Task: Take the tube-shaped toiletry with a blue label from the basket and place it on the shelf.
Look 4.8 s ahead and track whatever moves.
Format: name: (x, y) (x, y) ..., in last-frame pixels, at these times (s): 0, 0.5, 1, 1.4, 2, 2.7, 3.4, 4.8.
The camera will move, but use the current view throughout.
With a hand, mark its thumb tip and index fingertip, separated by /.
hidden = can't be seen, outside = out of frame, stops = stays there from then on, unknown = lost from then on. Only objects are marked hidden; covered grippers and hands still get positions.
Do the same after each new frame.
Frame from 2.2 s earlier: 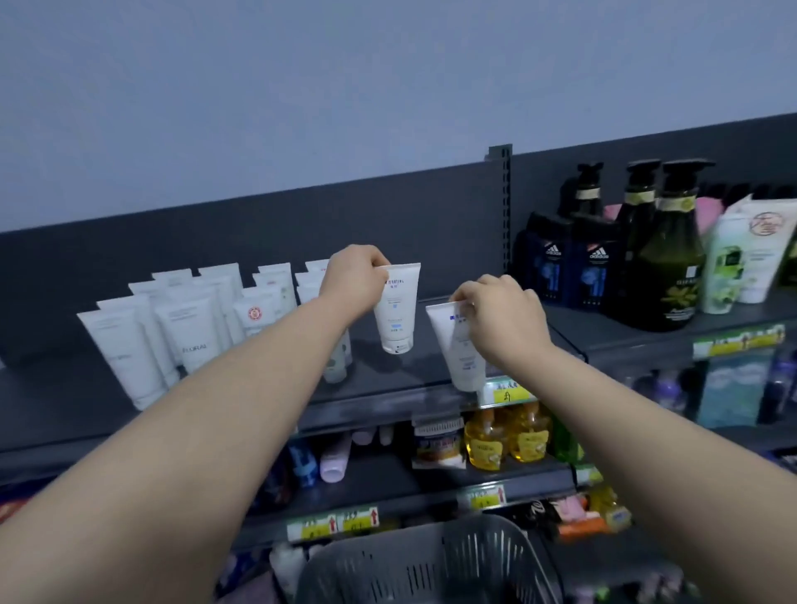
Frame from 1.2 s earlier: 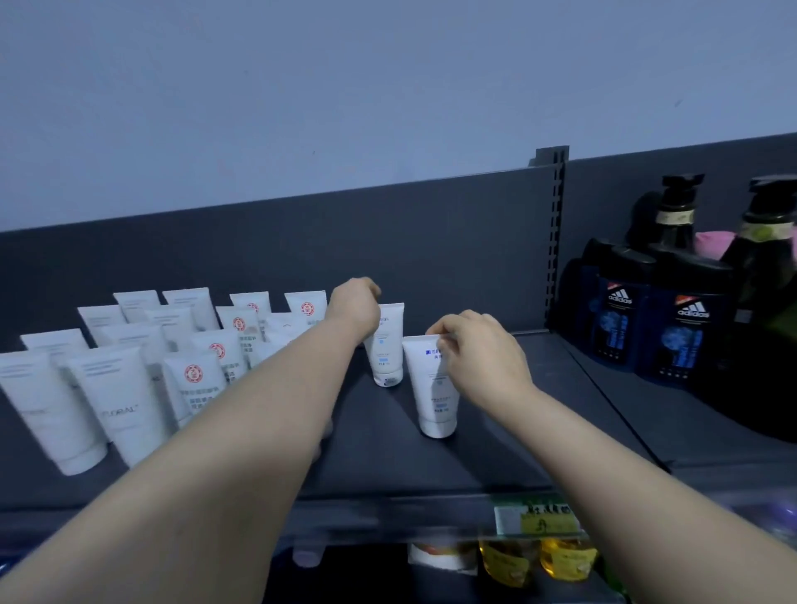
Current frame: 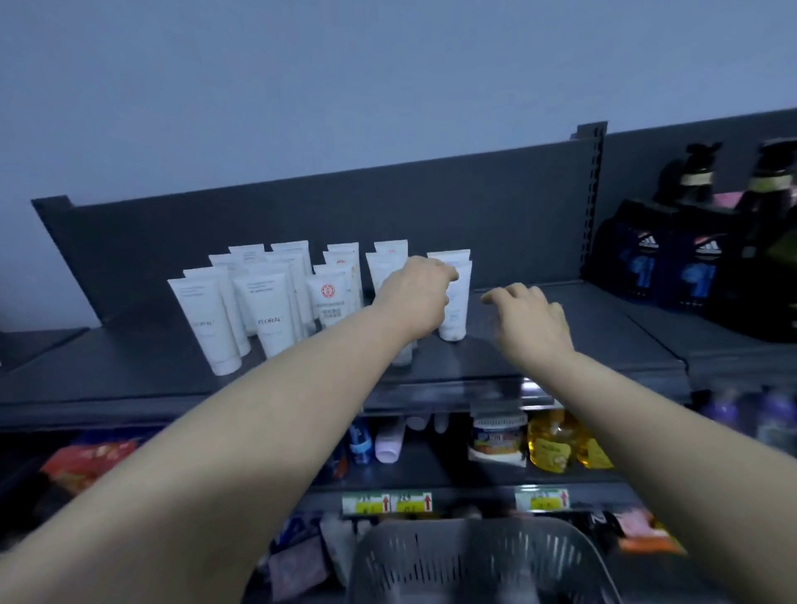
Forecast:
small white tube with blue print: hidden outside outside outside outside outside outside (460, 326)
small white tube with blue print: hidden outside outside outside outside outside outside (544, 381)
left hand: (431, 292)/(443, 282) (456, 500)/(462, 474) outside outside outside outside outside (442, 280)/(457, 288)
right hand: (498, 317)/(485, 294) (517, 515)/(507, 485) outside outside outside outside outside (569, 337)/(535, 326)

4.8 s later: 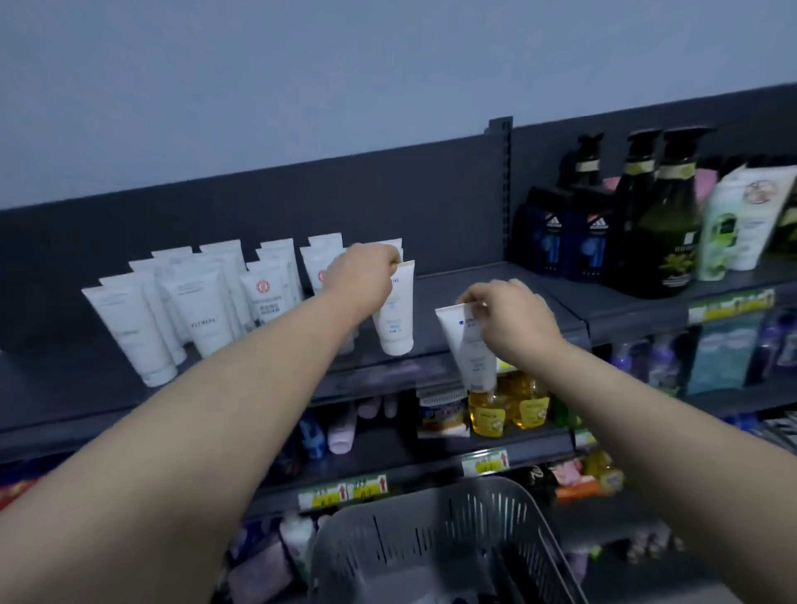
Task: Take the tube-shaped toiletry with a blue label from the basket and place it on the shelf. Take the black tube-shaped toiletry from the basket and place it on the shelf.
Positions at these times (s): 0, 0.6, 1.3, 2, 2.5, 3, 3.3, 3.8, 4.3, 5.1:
small white tube with blue print: (470, 347) (424, 292) (411, 309) (415, 301) stops
Nivea tube with blue and yellow label: (386, 516) (386, 516) (386, 516) (386, 516) (386, 516) (421, 579) (416, 603) (389, 595) outside (405, 524)
Nivea tube with blue and yellow label: outside outside outside outside outside outside outside outside outside (475, 535)
left hand: (373, 266)/(388, 272) (360, 255)/(381, 242) (340, 269)/(367, 239) (375, 426)/(389, 412) (396, 556)/(394, 558) outside outside outside outside (399, 501)/(402, 495)
right hand: (486, 307)/(458, 300) (441, 255)/(416, 252) (433, 276)/(426, 250) (466, 427)/(456, 399) (478, 549)/(463, 516) outside/(457, 579) outside/(455, 580) outside/(446, 603) outside (478, 510)/(472, 509)

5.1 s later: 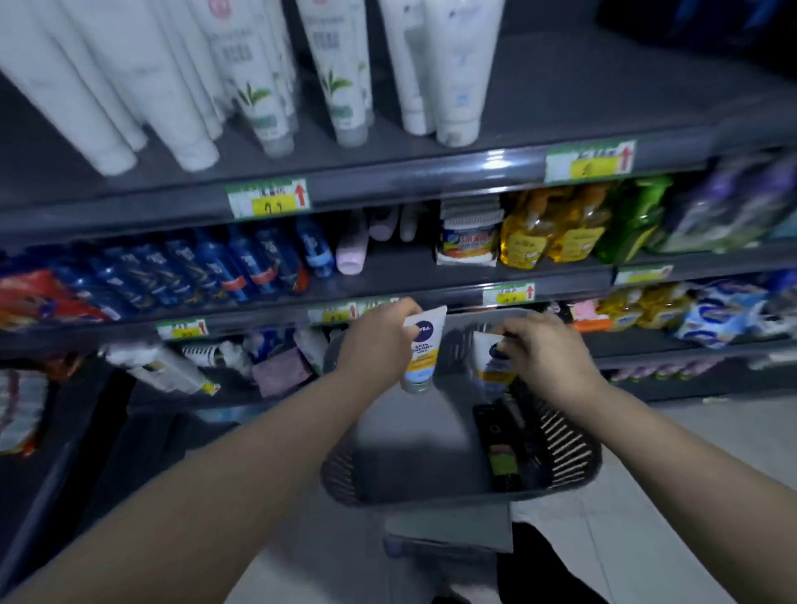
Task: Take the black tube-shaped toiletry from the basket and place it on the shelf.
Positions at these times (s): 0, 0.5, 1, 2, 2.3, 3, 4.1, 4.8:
Nivea tube with blue and yellow label: (423, 349) (573, 81) outside outside stops
Nivea tube with blue and yellow label: (493, 361) (631, 206) (668, 18) (535, 46) stops
black tube with green and orange label: (498, 446) (498, 446) (498, 446) (498, 446) (498, 446) (498, 446) (468, 432) (414, 416)
black tube with green and purple label: (524, 432) hidden hidden hidden hidden hidden (501, 432) (476, 434)
left hand: (415, 325)/(418, 319) (555, 13)/(571, 7) outside outside outside (449, 304)/(452, 306) (451, 400)/(443, 400) (406, 385)/(404, 382)
right hand: (502, 340)/(495, 338) (662, 137)/(633, 123) outside outside outside (534, 319)/(518, 288) (515, 367)/(489, 353) (484, 415)/(474, 378)

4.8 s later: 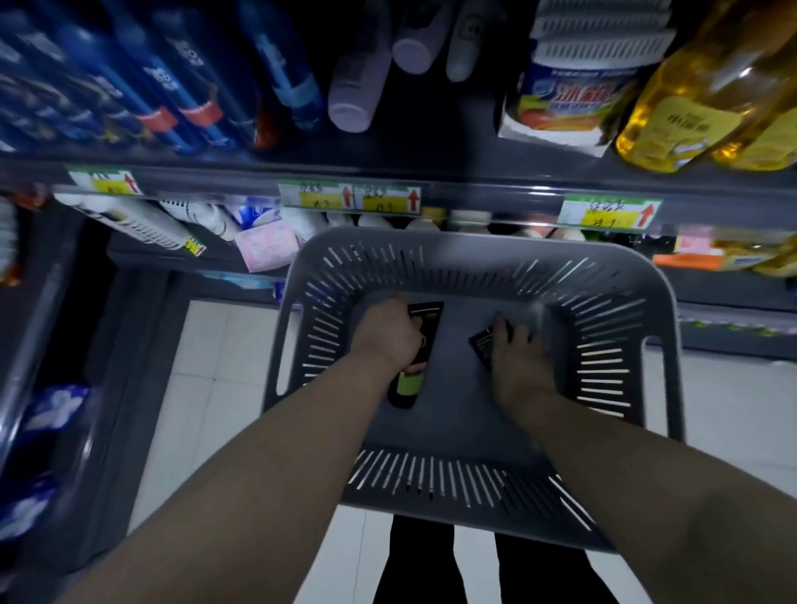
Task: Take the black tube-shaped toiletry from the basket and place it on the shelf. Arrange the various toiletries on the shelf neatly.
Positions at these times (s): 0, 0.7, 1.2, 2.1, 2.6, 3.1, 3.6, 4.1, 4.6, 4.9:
black tube with green and purple label: (488, 352) (514, 374) outside hidden hidden hidden hidden hidden hidden hidden
left hand: (411, 313)/(410, 305) (408, 277)/(419, 273) unknown
right hand: (506, 363)/(507, 312) (532, 381)/(517, 354) unknown

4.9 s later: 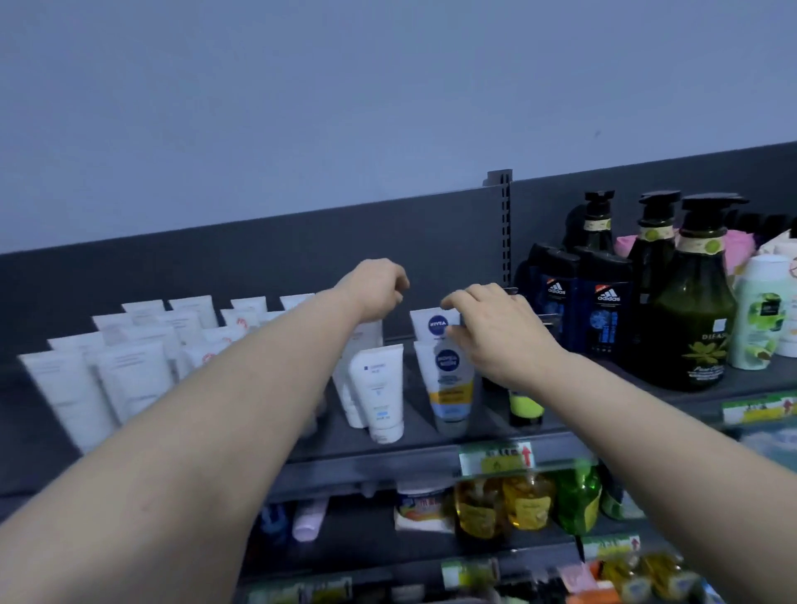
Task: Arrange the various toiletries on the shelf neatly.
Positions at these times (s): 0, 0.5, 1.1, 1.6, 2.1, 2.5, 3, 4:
small white tube with blue print: (298, 301) (298, 301) (298, 301) (298, 301) (298, 301) (298, 301) (337, 303) (343, 310)
small white tube with blue print: (350, 386) (350, 386) (339, 385) (343, 372) stops
small white tube with blue print: (380, 394) (367, 398) (368, 403) (362, 400) (364, 397) (358, 396) (344, 389) (234, 403)
left hand: (395, 292)/(404, 285) (290, 306)/(313, 301) (323, 352)/(331, 347) (342, 340)/(337, 337) (351, 331)/(353, 318) (363, 297)/(365, 293) (348, 307)/(353, 308) (255, 294)/(273, 289)
right hand: (447, 321)/(443, 299) (386, 350)/(373, 346) (381, 343)/(364, 344) (378, 344)/(356, 343) (404, 319)/(391, 314) (381, 350)/(355, 346) (369, 353)/(357, 347) (277, 346)/(271, 349)

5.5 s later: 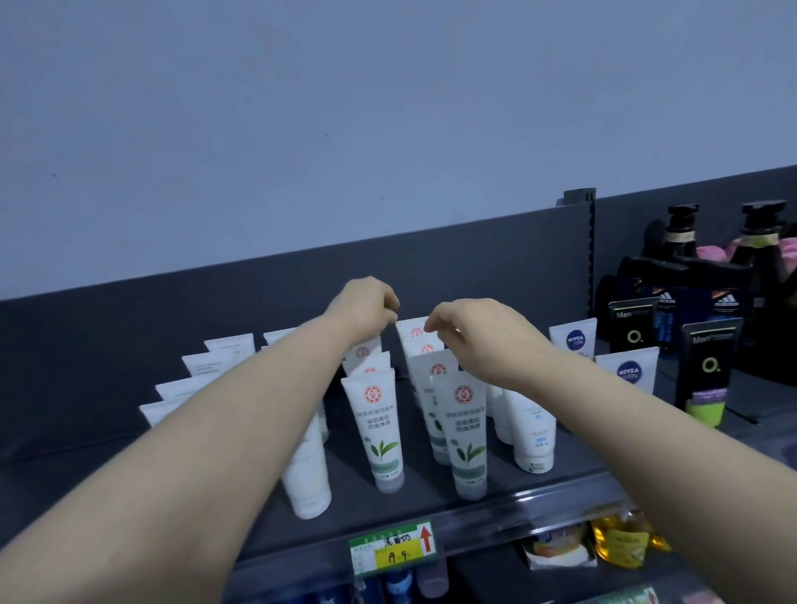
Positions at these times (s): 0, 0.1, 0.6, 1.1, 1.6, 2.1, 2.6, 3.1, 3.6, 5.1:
white tube with red logo and green leaf: (379, 430) (379, 430) (376, 447) stops
white tube with red logo and green leaf: (372, 364) (372, 364) (370, 370) (368, 376) (367, 378) (360, 436) stops
large white Floral tube: (306, 467) (306, 467) (306, 467) (306, 467) (306, 467) (306, 467) (306, 467) (297, 461) (285, 470) (285, 470)
left hand: (392, 315)/(395, 305) (363, 304)/(372, 297) (323, 324)/(338, 315) (368, 365)/(364, 361) (373, 358)/(370, 360) (361, 353)/(358, 354) (290, 317)/(305, 310) (232, 335)/(257, 327) (276, 372)/(282, 372) (187, 349)/(204, 341)
right hand: (447, 321)/(426, 322) (410, 335)/(392, 335) (372, 373)/(361, 380) (445, 330)/(410, 321) (436, 337)/(419, 342) (439, 333)/(423, 334) (318, 348)/(305, 342) (288, 383)/(278, 394) (353, 349)/(328, 339) (172, 394)/(171, 382)

